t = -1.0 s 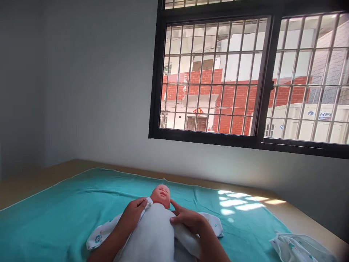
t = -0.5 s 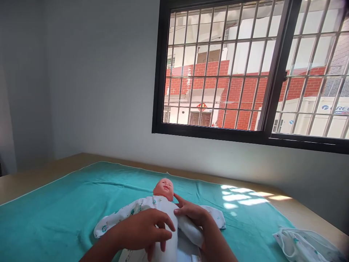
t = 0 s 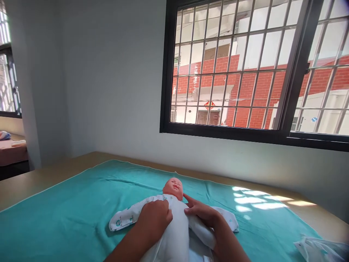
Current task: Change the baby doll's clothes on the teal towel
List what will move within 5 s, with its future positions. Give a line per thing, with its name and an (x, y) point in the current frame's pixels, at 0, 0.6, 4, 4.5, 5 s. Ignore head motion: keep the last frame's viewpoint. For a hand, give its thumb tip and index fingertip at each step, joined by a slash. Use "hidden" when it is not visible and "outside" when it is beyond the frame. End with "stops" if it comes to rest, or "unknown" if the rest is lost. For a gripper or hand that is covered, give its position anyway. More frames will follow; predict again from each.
white printed baby shirt: (164, 222) (161, 222) (181, 229) (171, 235) (171, 229)
baby doll: (172, 222) (167, 218) (166, 215) stops
left hand: (167, 207)/(166, 216) (171, 198)/(170, 208) (190, 217)/(186, 206) (168, 197)/(169, 195) (162, 217)/(162, 214)
right hand: (187, 214)/(177, 192) (180, 208)/(176, 185) unknown

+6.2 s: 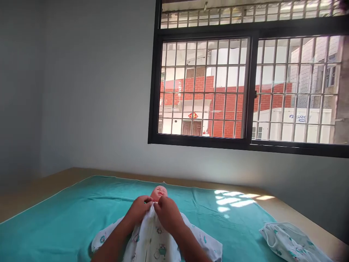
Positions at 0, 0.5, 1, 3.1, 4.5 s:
white printed baby shirt: (153, 234) (157, 226) (159, 226) (153, 239) (109, 253)
white printed baby pants: (292, 242) (292, 242) (292, 242) (292, 242) (203, 209)
left hand: (152, 204)/(155, 207) (158, 208)/(158, 211) (161, 196)/(159, 202) (151, 203)/(150, 205) (176, 224)/(180, 206)

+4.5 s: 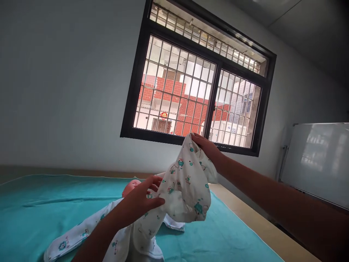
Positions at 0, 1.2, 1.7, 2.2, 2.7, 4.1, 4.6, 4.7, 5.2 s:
white printed baby pants: (180, 189) (149, 206) (156, 207) (143, 216) (157, 230) outside outside outside outside
left hand: (164, 201)/(165, 188) (155, 178)/(156, 185) (149, 169)/(153, 174) (139, 169)/(144, 176) (150, 202)/(149, 203) (150, 229)/(152, 228) (157, 245)/(158, 236) unknown
right hand: (191, 135)/(190, 140) (171, 194)/(157, 176) (172, 163)/(175, 173) (168, 223)/(164, 220) (161, 209)/(151, 215) outside (166, 222)/(147, 237) (161, 225)/(145, 236) (165, 225)/(146, 236)

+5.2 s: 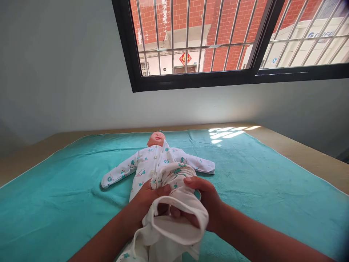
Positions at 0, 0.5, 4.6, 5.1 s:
white printed baby pants: (169, 217) (168, 209) outside outside
left hand: (175, 183)/(182, 183) (178, 191)/(183, 179) unknown
right hand: (186, 179)/(163, 187) (183, 193)/(168, 175) outside outside/(203, 248)

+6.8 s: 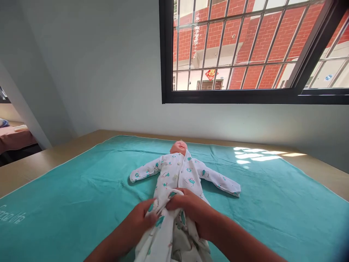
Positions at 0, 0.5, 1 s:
white printed baby pants: (170, 229) (165, 220) (162, 223)
left hand: (163, 214)/(167, 216) (154, 214)/(166, 216) (155, 213)/(163, 208)
right hand: (166, 211)/(162, 208) (166, 223)/(157, 220) (165, 225)/(158, 219)

